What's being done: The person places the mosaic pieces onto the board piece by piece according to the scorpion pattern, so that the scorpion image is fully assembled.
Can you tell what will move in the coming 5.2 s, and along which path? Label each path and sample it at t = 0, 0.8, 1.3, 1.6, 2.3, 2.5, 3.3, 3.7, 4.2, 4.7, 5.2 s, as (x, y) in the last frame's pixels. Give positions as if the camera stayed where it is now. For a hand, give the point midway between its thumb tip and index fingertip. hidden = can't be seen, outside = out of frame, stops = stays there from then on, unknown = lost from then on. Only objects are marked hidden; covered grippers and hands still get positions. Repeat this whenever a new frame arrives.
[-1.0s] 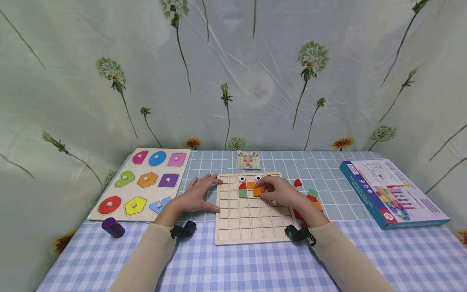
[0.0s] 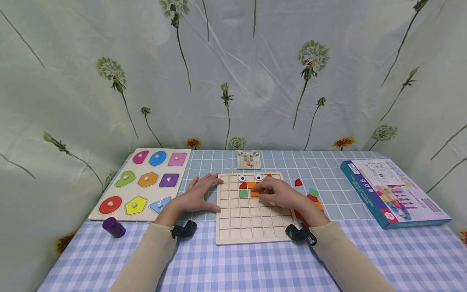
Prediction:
green square tile: (313, 192) (313, 192) (313, 192) (313, 192) (313, 192) (313, 192) (313, 192) (309, 190) (307, 187) (306, 186) (300, 184)
right hand: (253, 196) (253, 200) (255, 198) (261, 191) (287, 182) (294, 183) (311, 193) (307, 193) (306, 190) (305, 188) (300, 184)

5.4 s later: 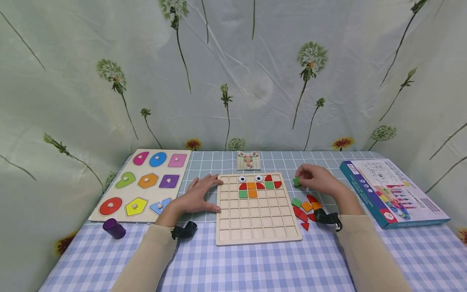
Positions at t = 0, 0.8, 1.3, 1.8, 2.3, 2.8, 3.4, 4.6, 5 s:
green square tile: (296, 182) (283, 180) (273, 185) (266, 191) (262, 193) stops
right hand: (296, 182) (281, 182) (273, 186) (265, 193) (261, 195) (261, 195) (266, 195) (297, 187) (295, 186)

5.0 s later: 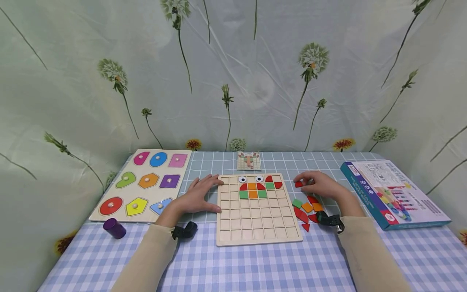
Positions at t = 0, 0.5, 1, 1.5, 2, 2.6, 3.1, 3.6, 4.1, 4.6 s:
red quarter-circle tile: (299, 184) (301, 185) (299, 180) (284, 174) (261, 177) (240, 177) (234, 179) stops
right hand: (296, 187) (299, 188) (294, 180) (278, 177) (258, 179) (235, 175) (229, 176) (228, 178) stops

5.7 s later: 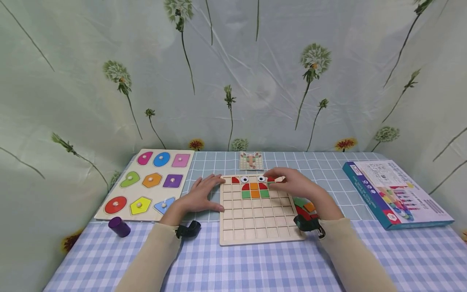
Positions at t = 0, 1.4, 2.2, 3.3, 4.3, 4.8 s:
red quarter-circle tile: (314, 199) (314, 199) (310, 198) (308, 193) (296, 184) (289, 184)
right hand: (265, 182) (306, 197) (308, 199) (306, 194) (291, 185) (285, 185)

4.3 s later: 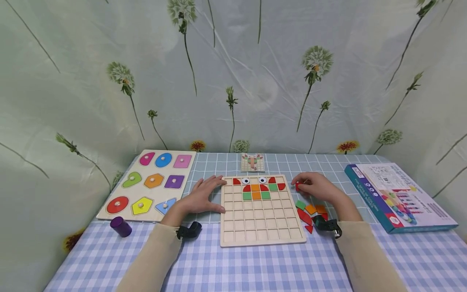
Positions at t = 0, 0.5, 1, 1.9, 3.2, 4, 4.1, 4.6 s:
red quarter-circle tile: (297, 186) (291, 186) (282, 185) (258, 187) (231, 189) stops
right hand: (293, 187) (287, 187) (279, 188) (255, 188) (228, 190) stops

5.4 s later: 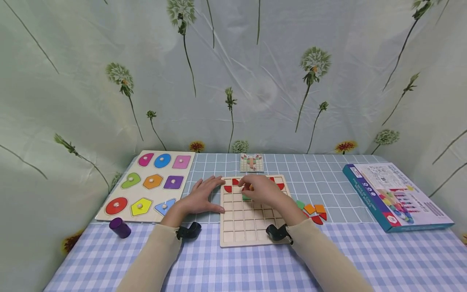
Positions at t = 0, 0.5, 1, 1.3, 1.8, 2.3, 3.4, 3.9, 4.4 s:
red triangle tile: (301, 213) (301, 213) (301, 213) (301, 213) (301, 213) (299, 212) (295, 199) stops
right hand: (238, 192) (255, 191) (269, 187) (277, 188) (289, 202) (294, 209) (292, 202) stops

